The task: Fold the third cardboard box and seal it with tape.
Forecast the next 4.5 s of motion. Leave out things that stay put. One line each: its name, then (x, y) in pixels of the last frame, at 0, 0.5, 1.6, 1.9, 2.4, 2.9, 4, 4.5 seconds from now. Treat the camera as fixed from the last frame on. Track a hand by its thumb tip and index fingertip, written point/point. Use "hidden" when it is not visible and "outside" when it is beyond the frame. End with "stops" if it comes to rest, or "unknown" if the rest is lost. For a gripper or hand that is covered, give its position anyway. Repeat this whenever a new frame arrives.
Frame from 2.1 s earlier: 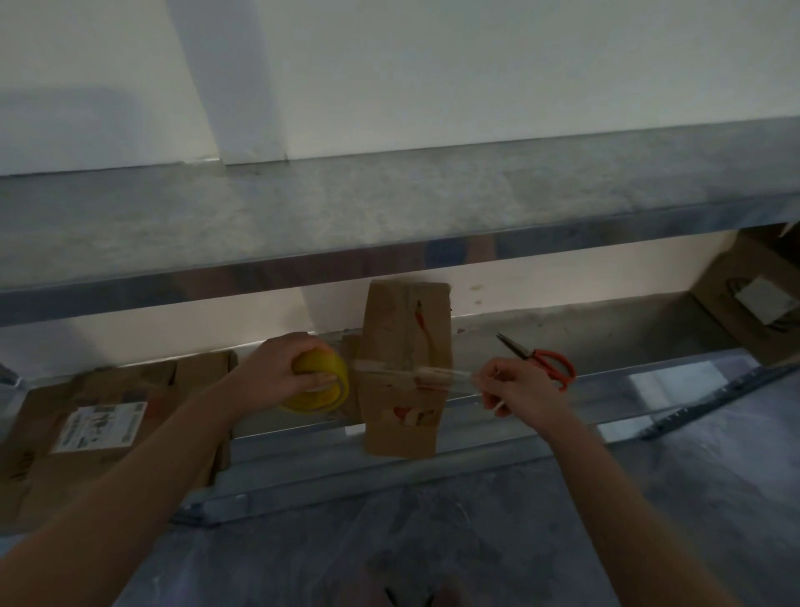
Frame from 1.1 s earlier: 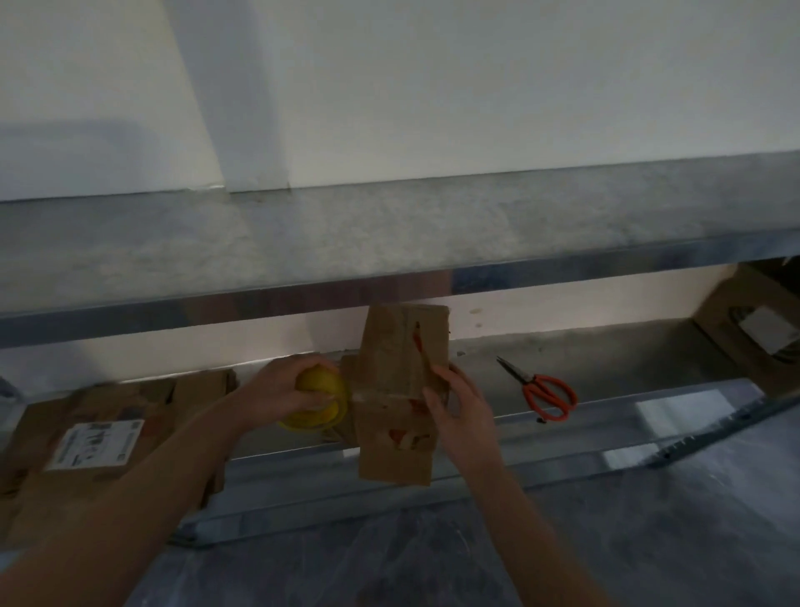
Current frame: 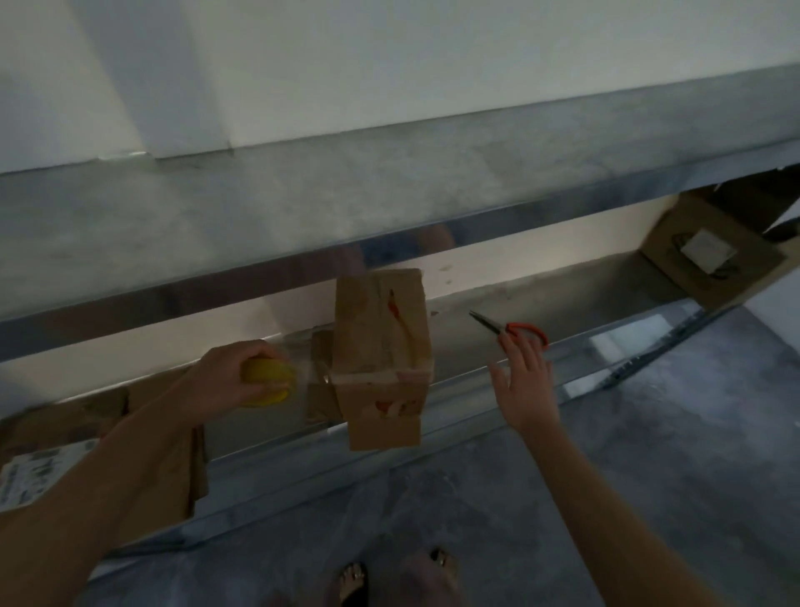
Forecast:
yellow tape roll: (265, 380) (303, 384) (252, 394) (255, 388) (267, 389) (262, 392) (250, 387) (253, 388)
red-handled scissors: (512, 332) (509, 336) (337, 502) (329, 465) (340, 449) (334, 452) (319, 467) (317, 472)
left hand: (285, 387)/(287, 362) (320, 389)/(316, 362) (283, 391)/(284, 367) (283, 384)/(287, 362) (294, 382)/(297, 365) (290, 382)/(294, 369) (276, 378)/(280, 363) (280, 381)/(280, 365)
right hand: (494, 364)/(503, 335) (519, 345)/(522, 334) (316, 476)/(324, 483) (318, 440)/(316, 451) (333, 448)/(327, 446) (325, 438)/(321, 441) (305, 441)/(308, 453) (304, 449)/(310, 465)

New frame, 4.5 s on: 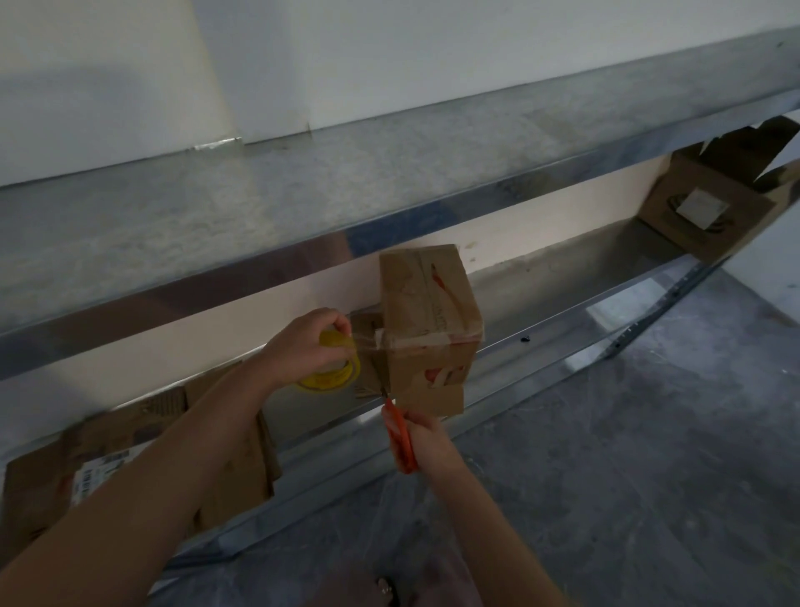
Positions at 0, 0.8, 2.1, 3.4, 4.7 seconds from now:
small cardboard box with red print: (429, 325) (429, 325) (430, 317) (436, 325) (443, 317)
yellow tape roll: (329, 359) (334, 364) (330, 368) (303, 403) (300, 395)
red-handled scissors: (398, 431) (520, 312) (510, 308) stops
left hand: (353, 350)/(351, 336) (357, 354)/(353, 337) (359, 342)/(355, 340) (315, 420)/(316, 393) (437, 377)/(419, 333)
right hand: (379, 413)/(386, 428) (526, 322)/(531, 309) (380, 336)/(397, 312) (348, 404)/(351, 408) (465, 362)/(459, 329)

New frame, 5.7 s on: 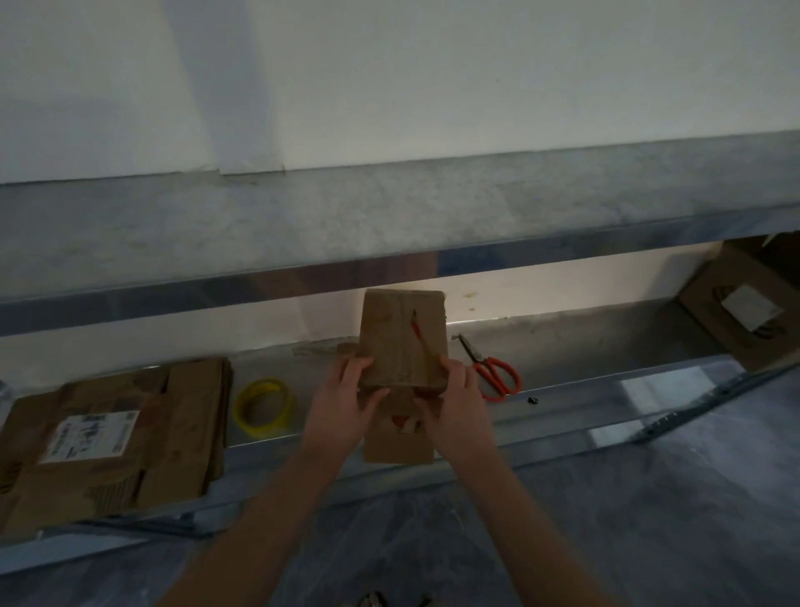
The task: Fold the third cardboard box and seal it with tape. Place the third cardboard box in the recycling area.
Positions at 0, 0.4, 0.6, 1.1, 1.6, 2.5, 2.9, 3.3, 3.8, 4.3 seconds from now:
small cardboard box with red print: (402, 367) (403, 369) (402, 369) (398, 370) (410, 375) (451, 400) (458, 386) (446, 384) (432, 355) (486, 357)
left hand: (386, 387)/(371, 357) (353, 405)/(379, 360) (365, 394)/(379, 364) (391, 383)/(377, 337) (392, 376)/(376, 342) (434, 442)/(393, 393) (437, 436)/(389, 372) (429, 443)/(399, 386) (418, 458)/(391, 383) (390, 412)/(389, 362)
right hand: (416, 394)/(443, 359) (451, 404)/(443, 358) (433, 392)/(440, 361) (438, 379)/(448, 362) (454, 374)/(433, 391) (482, 424)/(471, 415) (449, 443)/(509, 385) (435, 425)/(517, 375) (392, 423)/(491, 358) (442, 438)/(549, 370)

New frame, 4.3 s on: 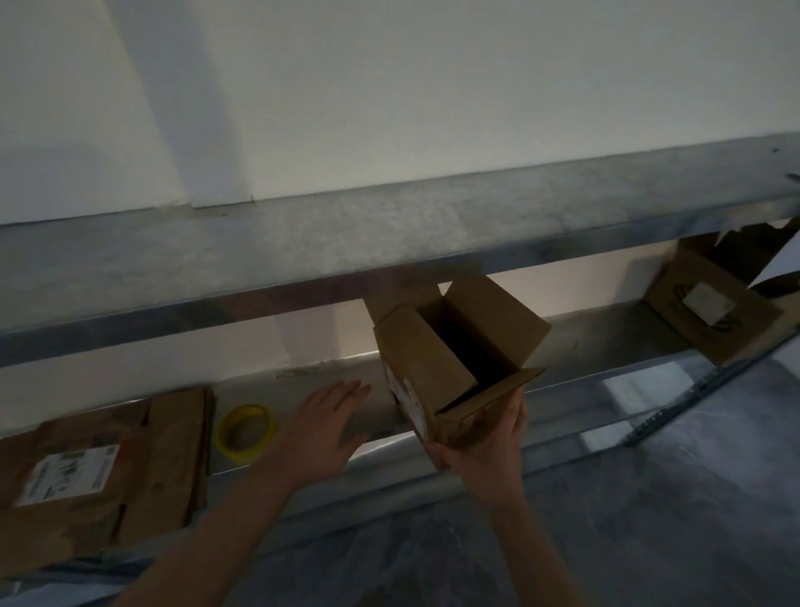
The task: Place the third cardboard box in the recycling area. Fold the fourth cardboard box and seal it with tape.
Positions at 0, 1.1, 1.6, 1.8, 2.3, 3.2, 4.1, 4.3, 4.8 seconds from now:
small cardboard box with red print: (456, 365) (699, 333) (698, 324) (693, 326) (678, 318) stops
cardboard box with black stripes and white label: (102, 476) (102, 476) (102, 476) (102, 476) (102, 476) (102, 476) (107, 478) (102, 478) (203, 437)
left hand: (369, 427)/(366, 377) (774, 391)/(713, 351) (733, 352)/(686, 319) (726, 349)/(681, 320) (746, 369)/(698, 338) (232, 517)/(214, 464) (31, 505)/(9, 487) (38, 505)/(2, 465) (137, 474)/(93, 401)
right hand: (420, 449)/(518, 374) (737, 394)/outside (746, 349)/(771, 329) (749, 346)/(765, 332) (796, 385)/outside (282, 511)/(281, 453) (157, 481)/(197, 441) (152, 483)/(189, 433) (256, 460)/(305, 387)

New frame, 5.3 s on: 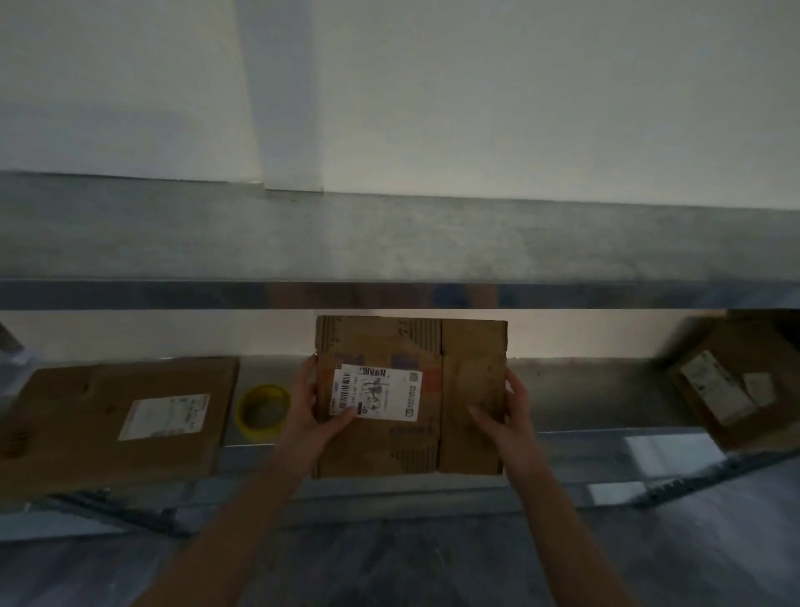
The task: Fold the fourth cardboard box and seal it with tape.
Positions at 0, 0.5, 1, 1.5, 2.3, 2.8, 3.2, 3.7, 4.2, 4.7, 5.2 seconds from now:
cardboard box with black stripes and white label: (410, 395) (412, 398) (416, 399) (413, 421) (409, 381) (413, 391) (412, 386) (416, 422) (400, 392) (399, 394) (409, 388)
left hand: (358, 413)/(322, 354) (350, 419)/(342, 392) (354, 405)/(349, 386) (378, 418)/(355, 369) (374, 400)/(347, 345) (371, 400)/(364, 381) (384, 387)/(361, 324) (386, 424)/(378, 379) (377, 378)/(365, 343) (378, 382)/(364, 343) (301, 394)/(298, 349)
right hand: (465, 407)/(499, 367) (496, 367)/(487, 359) (476, 394)/(485, 365) (467, 401)/(463, 375) (436, 410)/(460, 339) (452, 383)/(457, 352) (446, 374)/(470, 326) (451, 418)/(460, 389) (432, 364)/(439, 341) (434, 371)/(442, 345) (349, 387)/(349, 354)

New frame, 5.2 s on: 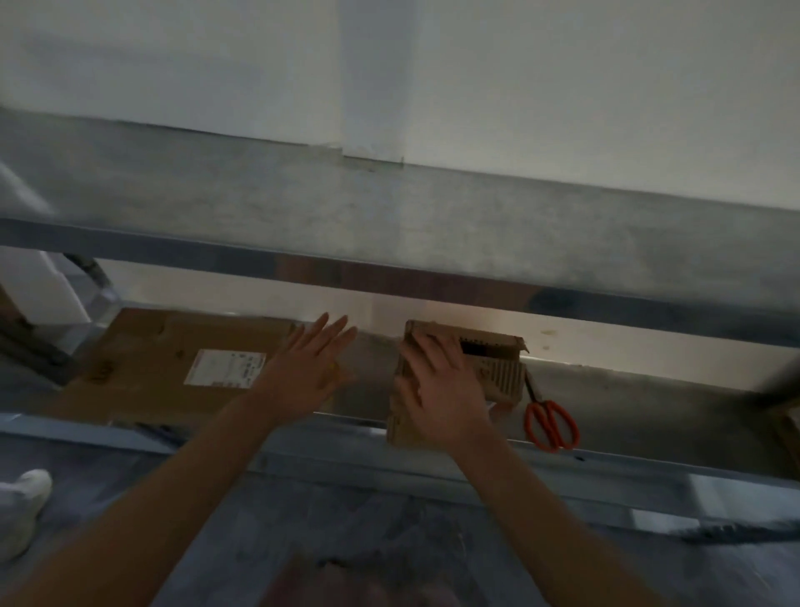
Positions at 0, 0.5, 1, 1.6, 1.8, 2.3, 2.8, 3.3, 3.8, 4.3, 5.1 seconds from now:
cardboard box with black stripes and white label: (460, 382) (449, 397) stops
yellow tape roll: (332, 379) (332, 379) (302, 377) (393, 365) (428, 363) (439, 362) (436, 354) (431, 364) (437, 365) (451, 365) (469, 364)
left hand: (351, 372)/(352, 325) (292, 413)/(306, 382) (284, 382)/(306, 372) (404, 376)/(407, 341) (444, 383)/(442, 350) (453, 382)/(455, 353) (453, 372)/(451, 344) (462, 351)/(457, 332) (455, 366)/(458, 340) (474, 361)/(472, 338) (493, 372)/(489, 347)
right hand: (400, 374)/(403, 339) (318, 417)/(342, 399) (323, 393)/(324, 395) (441, 373)/(444, 369) (477, 371)/(482, 361) (492, 372)/(498, 376) (487, 364)/(490, 368) (494, 362)/(499, 367) (497, 360)/(505, 363) (518, 367)/(518, 369) (502, 376)/(514, 367)

